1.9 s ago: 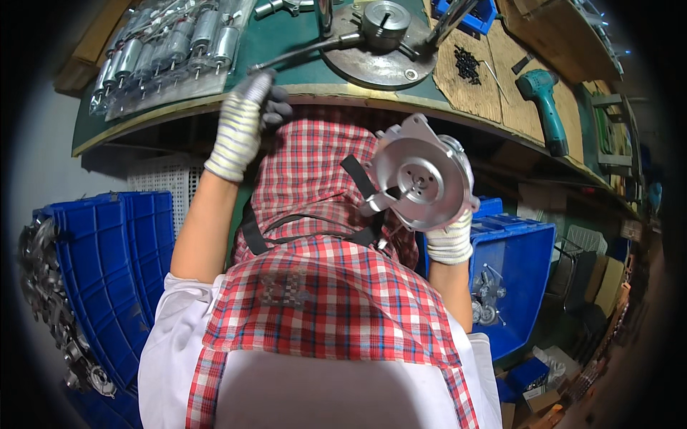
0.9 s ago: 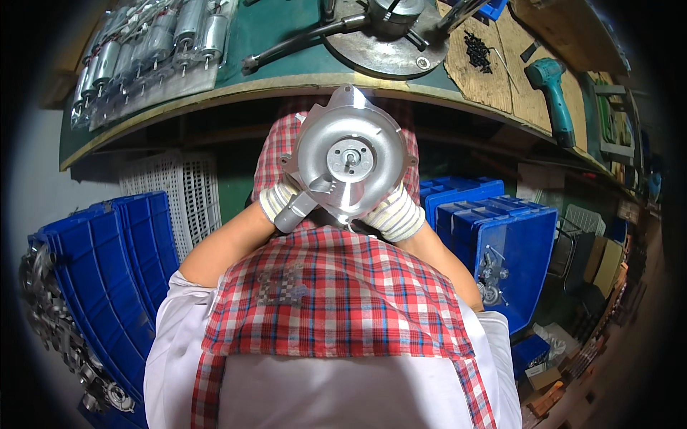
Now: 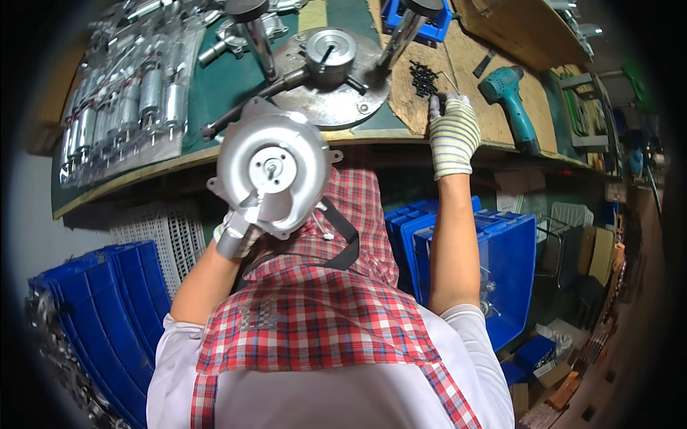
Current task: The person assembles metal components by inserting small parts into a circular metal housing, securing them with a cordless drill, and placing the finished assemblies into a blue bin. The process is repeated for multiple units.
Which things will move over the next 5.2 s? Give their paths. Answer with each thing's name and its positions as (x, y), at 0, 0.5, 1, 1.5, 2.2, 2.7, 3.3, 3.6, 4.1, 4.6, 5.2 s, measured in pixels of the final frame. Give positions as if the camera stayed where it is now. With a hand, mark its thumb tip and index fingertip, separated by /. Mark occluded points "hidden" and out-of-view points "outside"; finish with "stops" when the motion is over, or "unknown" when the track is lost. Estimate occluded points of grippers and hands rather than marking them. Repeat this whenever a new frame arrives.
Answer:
round metal housing with motor: (273, 168) (296, 171) (244, 180) (222, 181) (270, 191) (302, 204) (324, 204) (305, 180) (293, 174) (300, 180) (307, 192)
left hand: (263, 159)/(272, 134) (267, 162)/(280, 139) (213, 162)/(238, 143) (218, 176)/(220, 149) (260, 186)/(261, 159) (303, 210)/(304, 178) (323, 209)/(326, 173) (296, 193)/(291, 158) (289, 189)/(278, 151) (303, 185)/(292, 161) (313, 199)/(303, 169)
right hand: (433, 96)/(442, 98) (418, 108)/(424, 105) (423, 129)/(427, 120) (315, 182)/(316, 170) (318, 202)/(324, 190) (326, 211)/(319, 200) (354, 193)/(366, 168) (419, 62)/(425, 54) (420, 53)/(422, 49) (316, 196)/(320, 177) (309, 203)/(334, 178)

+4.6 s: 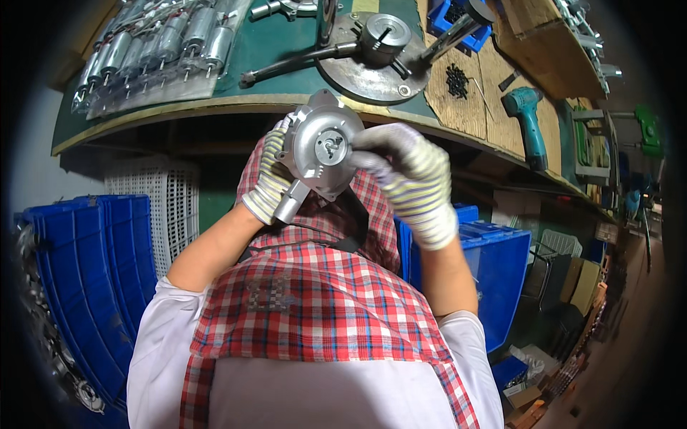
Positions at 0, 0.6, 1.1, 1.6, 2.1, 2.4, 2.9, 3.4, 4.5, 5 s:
round metal housing with motor: (325, 148) (329, 162) (323, 148) (319, 133) (334, 146) (319, 156) (270, 165) (270, 164) (272, 164) (277, 168)
teal cordless drill: (528, 122) (528, 122) (528, 122) (528, 122) (528, 122) (528, 122) (529, 110) (436, 204) (391, 203) (395, 194)
left hand: (329, 153)/(321, 128) (334, 169)/(329, 138) (314, 156)/(313, 128) (321, 143)/(316, 119) (330, 159)/(326, 139) (304, 159)/(302, 136) (263, 162)/(266, 147) (260, 154)/(267, 141) (273, 165)/(272, 144) (269, 167)/(266, 143)
right hand: (357, 153)/(363, 137) (336, 167)/(366, 148) (456, 64)/(461, 61) (424, 86)/(428, 82) (352, 168)/(351, 154) (393, 163)/(393, 139) (525, 125)/(542, 114) (411, 241)/(413, 212) (382, 241)/(369, 226) (377, 231)/(369, 211)

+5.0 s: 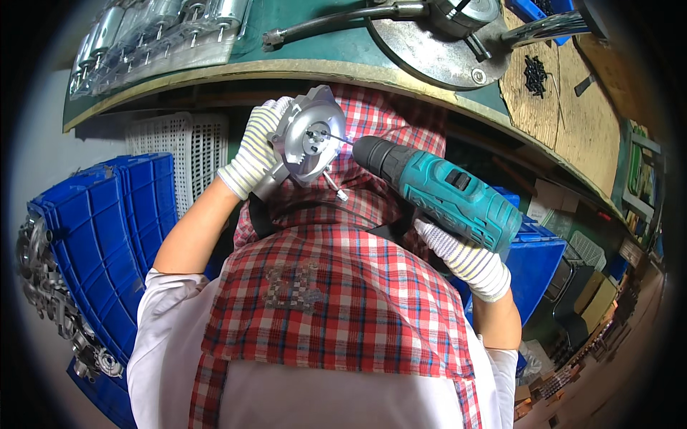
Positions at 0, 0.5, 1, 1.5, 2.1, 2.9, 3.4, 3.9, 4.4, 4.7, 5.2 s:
round metal housing with motor: (311, 137) (311, 135) (311, 134) (310, 131) (311, 130) (370, 134) outside outside outside outside outside
teal cordless drill: (445, 195) (440, 198) (439, 195) (438, 206) (430, 206) (607, 255) (599, 133) (594, 117) (597, 139) stops
metal fixture lever: (343, 20) (343, 20) (343, 20) (343, 20) (343, 20) (343, 20) hidden hidden hidden hidden (412, 62)
left hand: (302, 136)/(299, 109) (291, 131)/(292, 98) (297, 133)/(298, 99) (297, 119)/(302, 101) (291, 120)/(298, 94) (282, 59)/(364, 64) outside outside outside (432, 2)/(463, 3) (446, 5)/(477, 2)
right hand: (418, 235)/(413, 213) (417, 243)/(401, 227) (421, 231)/(402, 223) (418, 248)/(403, 226) (422, 241)/(400, 227) (594, 272)/(600, 231) (591, 151)/(623, 142) (585, 137)/(596, 125) (300, 80)/(310, 76) (288, 66)/(301, 72) (350, 95)/(337, 83)

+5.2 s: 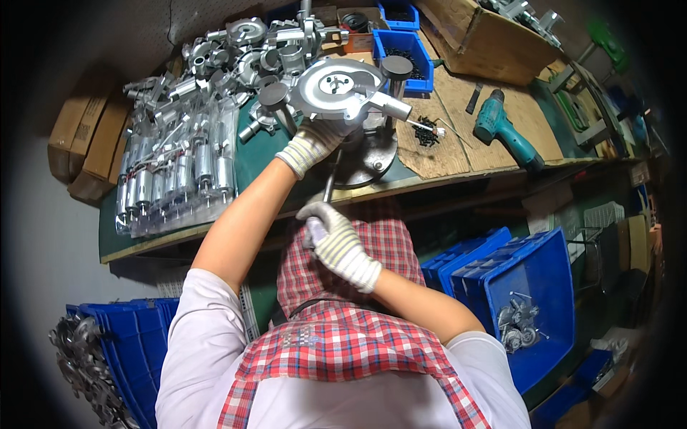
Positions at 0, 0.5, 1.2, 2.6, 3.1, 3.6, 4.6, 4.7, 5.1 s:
round metal housing with motor: (337, 89) (338, 92) (305, 87) stops
teal cordless drill: (502, 129) (502, 129) (501, 120) outside outside outside outside outside outside
metal fixture lever: (332, 182) (400, 162) (399, 154) stops
left hand: (349, 125)/(365, 109) (336, 122)/(364, 113) (305, 165)/(306, 142) (386, 25)/(366, 8) (357, 14)/outside (381, 9)/outside outside outside (398, 7)/outside
right hand: (312, 219)/(302, 214) (446, 160)/(447, 131) (508, 137)/(518, 109) outside outside outside outside outside outside

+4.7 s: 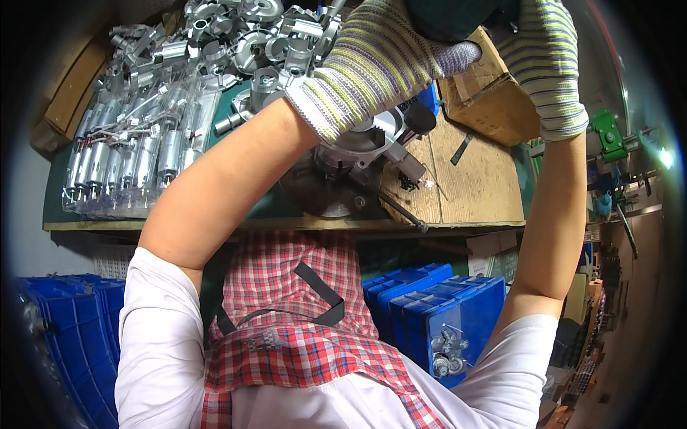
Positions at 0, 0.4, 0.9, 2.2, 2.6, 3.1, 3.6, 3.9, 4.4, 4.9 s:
teal cordless drill: (456, 18) (448, 21) (452, 34) (420, 11) (433, 27) (441, 38) (440, 30) (448, 40) (570, 125) (474, 164)
metal fixture lever: (394, 205) (394, 205) (394, 205) (394, 205) (394, 205) (394, 205) (394, 205) (394, 205) (394, 205) (370, 194)
left hand: (469, 50)/outside (451, 59)/(466, 26) (453, 98)/(460, 39) (450, 47)/(454, 3) (438, 71)/(440, 35) (432, 88)/(436, 44) (433, 86)/(438, 24) (432, 96)/(430, 46) (540, 94)/(555, 49) (427, 243)/(416, 234)
right hand: (491, 2)/outside (491, 25)/outside (492, 38)/outside (487, 13)/outside (459, 17)/outside (482, 50)/outside (477, 43)/(484, 0) (478, 32)/(490, 1) (547, 154)/(554, 115) (473, 183)/(486, 154)

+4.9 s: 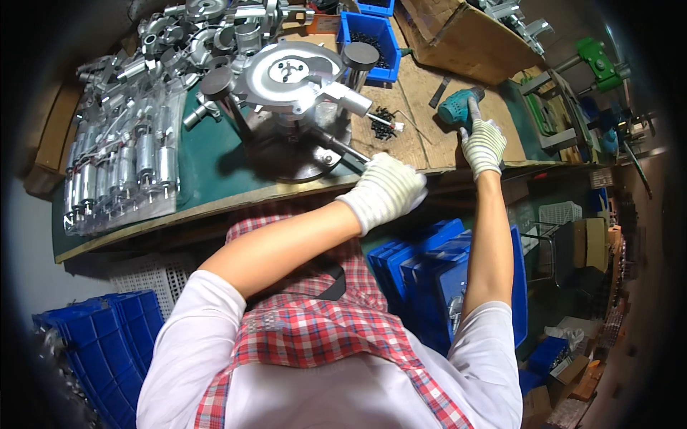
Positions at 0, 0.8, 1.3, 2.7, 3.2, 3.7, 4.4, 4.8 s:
round metal housing with motor: (292, 77) (285, 73) (392, 184) hidden hidden hidden hidden hidden
teal cordless drill: (462, 108) (467, 125) stops
metal fixture lever: (352, 153) hidden hidden (243, 181) stops
silver cylindrical motor: hidden hidden hidden hidden hidden hidden (326, 243) (376, 232)
round metal housing: (209, 105) (209, 105) (209, 105) (209, 105) (209, 105) (209, 105) (209, 105) (229, 89)
left hand: (421, 195)/(408, 187) (295, 99)/(304, 104) (337, 167)/(348, 135) (93, 116)/(81, 112) (99, 168)/(81, 164) (107, 177)/(86, 172) (313, 258)/(310, 173) (219, 89)/(233, 52)
right hand: (465, 129)/(473, 97) (292, 104)/(281, 137) (346, 232)/(387, 191) (504, 245)/(505, 245) (462, 223)/(461, 221) (426, 206)/(421, 202) (327, 254)/(345, 209) (379, 245)/(395, 210)

